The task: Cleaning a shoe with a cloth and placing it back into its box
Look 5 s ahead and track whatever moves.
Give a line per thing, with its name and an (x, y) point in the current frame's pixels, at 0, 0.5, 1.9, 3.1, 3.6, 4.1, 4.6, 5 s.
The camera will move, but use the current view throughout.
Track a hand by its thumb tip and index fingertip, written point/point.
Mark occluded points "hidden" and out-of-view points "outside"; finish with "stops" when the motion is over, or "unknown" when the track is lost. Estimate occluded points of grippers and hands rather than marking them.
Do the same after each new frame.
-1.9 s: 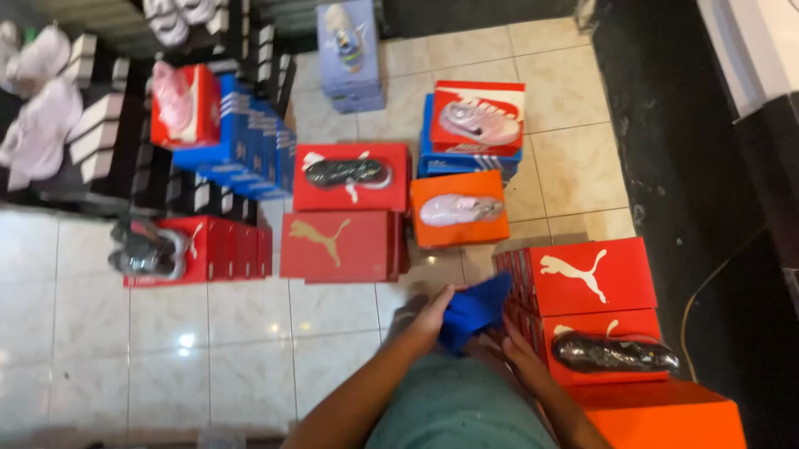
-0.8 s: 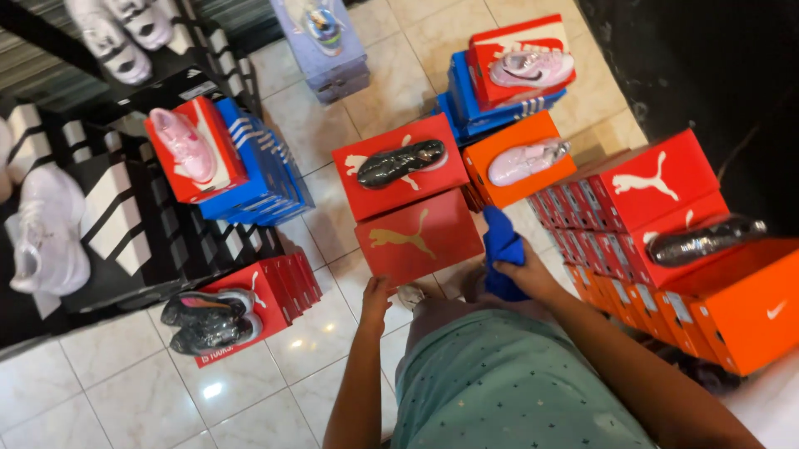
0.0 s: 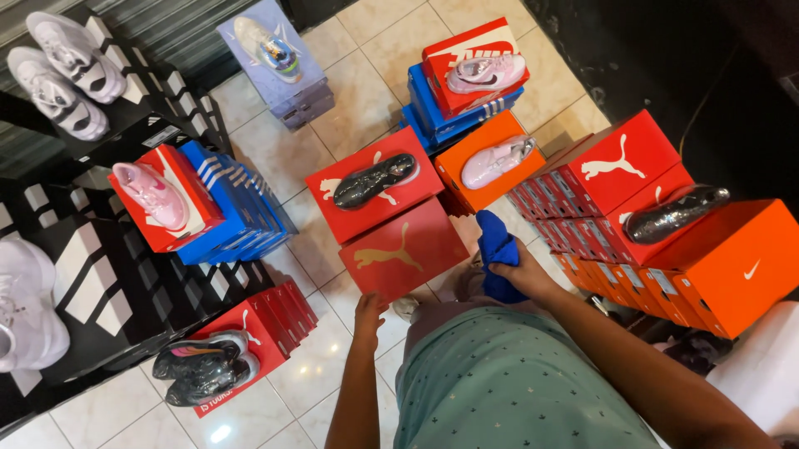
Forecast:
blue cloth: (498, 256) (511, 248) (585, 150) (480, 119) (525, 22) (585, 126) (531, 137) (499, 170)
plastic-wrapped pale pink sneaker: (496, 162) (496, 162) (501, 150) (501, 190) (520, 123) (510, 152) (449, 143) (480, 74)
left hand: (378, 293)/(379, 292) (386, 286)/(384, 284) (526, 165)/(509, 135) (462, 149)/(432, 131) (477, 148)/(452, 110) (484, 149)/(475, 129) (448, 159)/(413, 130) (505, 148)/(458, 112)
right hand: (482, 268)/(498, 236) (498, 257)/(512, 227) (577, 154)/(578, 144) (508, 166)/(494, 107) (529, 94)/(513, 70) (626, 195)/(620, 127) (569, 192)/(547, 135) (555, 206)/(518, 169)

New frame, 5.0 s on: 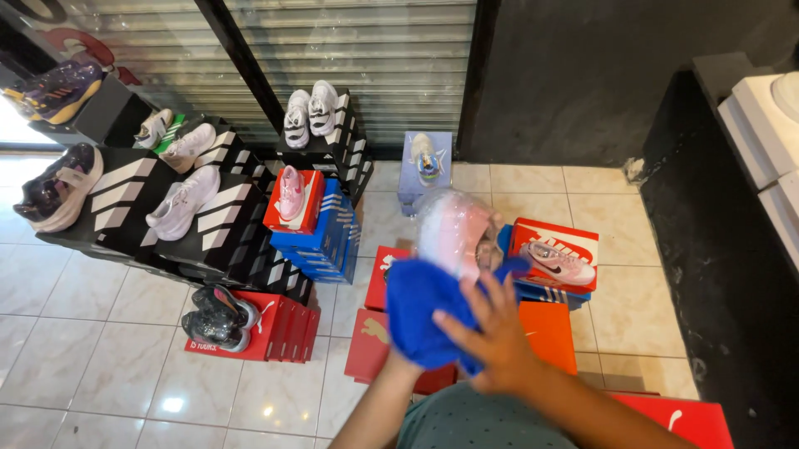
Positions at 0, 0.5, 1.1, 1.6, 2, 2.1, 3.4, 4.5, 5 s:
blue cloth: (431, 312) (424, 288) (457, 244) (500, 241) (449, 274) (452, 298) (465, 297) (492, 259) (501, 312)
plastic-wrapped pale pink sneaker: (453, 249) (466, 238) (450, 308) (468, 311) (475, 227) (451, 231) (432, 236) (469, 288) (450, 274)
left hand: (430, 297)/(432, 262) (444, 304)/(442, 291) (445, 308)/(435, 272) (445, 319)/(440, 280) (433, 302)/(435, 288) (422, 291)/(414, 267) (429, 289)/(399, 251) (459, 305)/(460, 273) (429, 297)/(414, 261)
right hand: (454, 364)/(438, 318) (451, 325)/(433, 290) (480, 295)/(484, 248) (511, 293)/(505, 256) (467, 356)/(451, 310) (457, 360)/(446, 325) (452, 367)/(451, 330) (484, 320)/(484, 276) (485, 320)/(496, 284)

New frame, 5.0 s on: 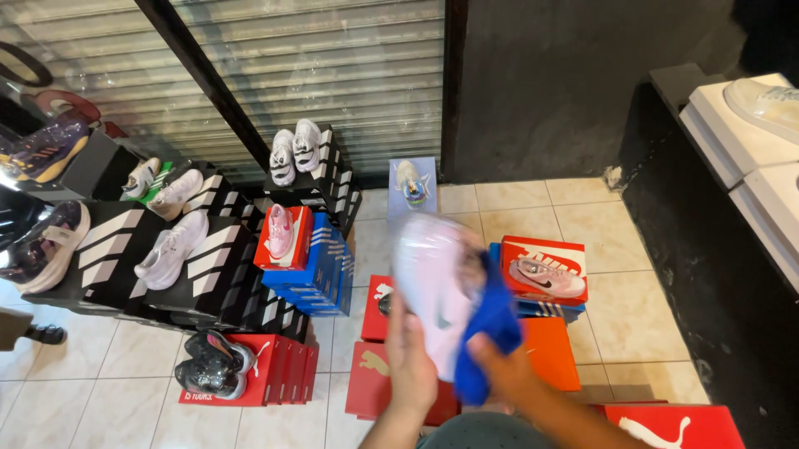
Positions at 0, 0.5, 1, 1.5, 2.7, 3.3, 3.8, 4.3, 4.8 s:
blue cloth: (491, 327) (488, 291) (493, 326) (487, 315) (510, 318) (479, 334) (401, 360) (410, 358) (412, 348)
plastic-wrapped pale pink sneaker: (436, 293) (453, 271) (445, 286) (445, 284) (454, 291) (434, 295) (410, 278) (419, 276) (424, 275)
left hand: (415, 319)/(399, 283) (442, 321)/(426, 282) (429, 313)/(413, 276) (429, 324)/(413, 283) (410, 296)/(402, 260) (398, 324)/(393, 272) (401, 318)/(419, 294) (406, 311)/(410, 286) (402, 314)/(402, 278)
right hand: (475, 337)/(484, 299) (467, 350)/(499, 290) (474, 347)/(497, 296) (468, 369)/(486, 310) (500, 333)/(502, 301) (466, 368)/(481, 311) (433, 406)/(406, 355) (430, 425)/(404, 364) (416, 407)/(426, 342)

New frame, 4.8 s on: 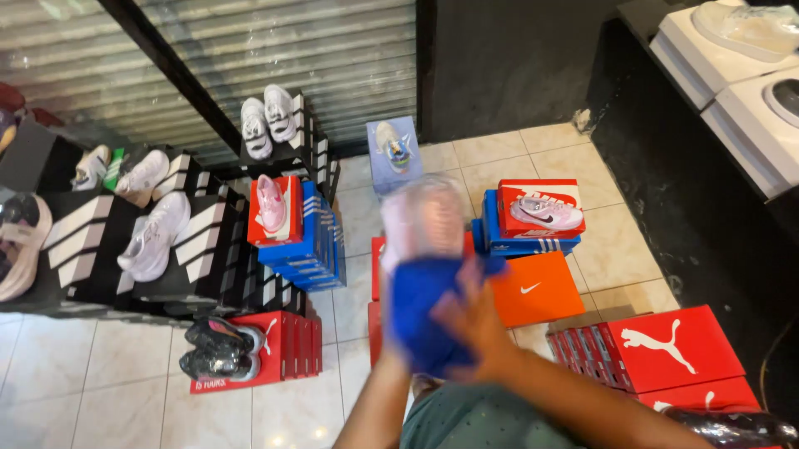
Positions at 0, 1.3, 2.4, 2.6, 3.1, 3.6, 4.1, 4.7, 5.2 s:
blue cloth: (428, 312) (463, 352) (573, 349) (589, 328) (592, 304) (543, 284) (538, 291) (471, 283) (562, 335)
plastic-wrapped pale pink sneaker: (422, 237) (411, 289) (416, 348) stops
plastic-wrapped black Puma sneaker: (428, 271) (428, 271) (428, 271) (428, 271) (428, 271) (428, 271) (428, 271) (427, 270) (486, 275)
left hand: (415, 278)/(404, 243) (412, 290)/(390, 266) (461, 351)/(455, 334) (477, 351)/(471, 338) (502, 343)/(487, 335) (492, 306)/(477, 308) (498, 312)/(480, 312) (397, 265)/(387, 272) (448, 286)/(408, 261)
right hand: (443, 369)/(442, 303) (445, 335)/(456, 334) (566, 323)/(573, 332) (585, 303)/(591, 309) (588, 286)/(591, 289) (525, 311)/(526, 289) (528, 310)/(520, 291) (471, 268)/(479, 265) (557, 319)/(558, 297)

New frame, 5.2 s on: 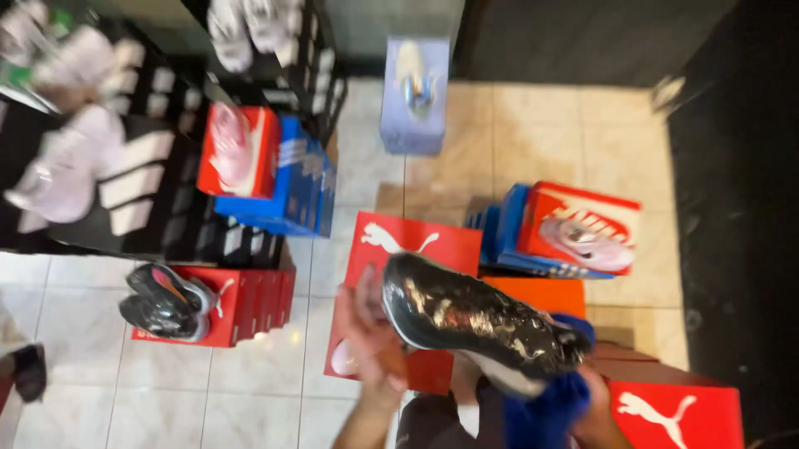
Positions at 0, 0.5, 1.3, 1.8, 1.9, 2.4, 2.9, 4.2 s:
blue cloth: (549, 399) (751, 412) outside outside outside outside outside outside
plastic-wrapped black Puma sneaker: (481, 318) (572, 413) outside outside outside hidden outside hidden
left hand: (410, 362)/(363, 286) (494, 343)/(542, 295) (663, 439)/(643, 343) outside/(720, 406) outside outside outside/(700, 437) outside
right hand: (551, 377)/(564, 348) outside/(785, 381) outside outside outside outside outside outside

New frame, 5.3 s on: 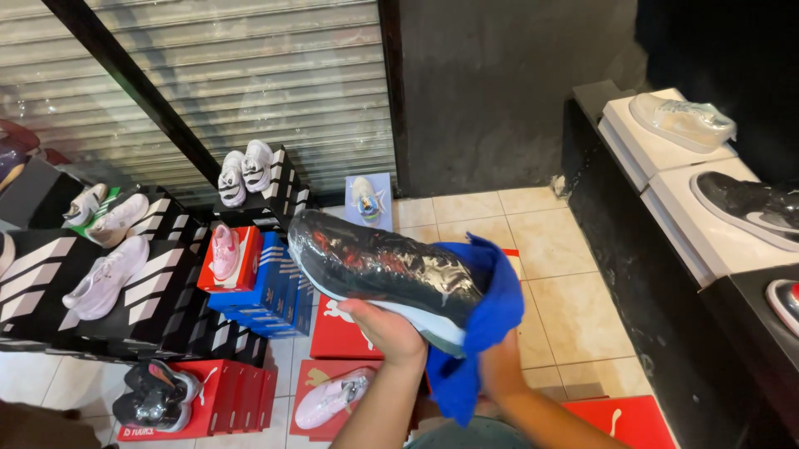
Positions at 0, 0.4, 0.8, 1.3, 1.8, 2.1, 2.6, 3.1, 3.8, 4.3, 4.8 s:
blue cloth: (484, 318) (478, 310) (471, 357) (482, 310) (450, 326) (489, 358) (501, 328) (484, 272) (447, 262) (477, 338) (427, 315)
plastic-wrapped black Puma sneaker: (387, 277) (391, 299) (396, 286) (432, 307) (384, 292) (410, 300) (448, 289) (444, 319) (428, 332) (401, 280) (362, 247)
left hand: (355, 295)/(347, 256) (379, 357)/(381, 263) (326, 307)/(359, 247) (415, 327)/(395, 267) (352, 313)/(377, 269) (355, 294)/(384, 257) (426, 282)/(400, 240) (460, 348)/(430, 281) (420, 316)/(392, 261) (373, 295)/(362, 254) (380, 276)/(330, 243)
right hand: (465, 349)/(509, 303) (367, 391)/(489, 263) (280, 367)/(358, 181) (453, 327)/(447, 253) (455, 369)/(449, 280) (466, 408)/(469, 329) (466, 395)/(485, 341) (480, 247)/(477, 233) (435, 302)/(431, 240) (473, 307)/(471, 277) (441, 395)/(421, 329)

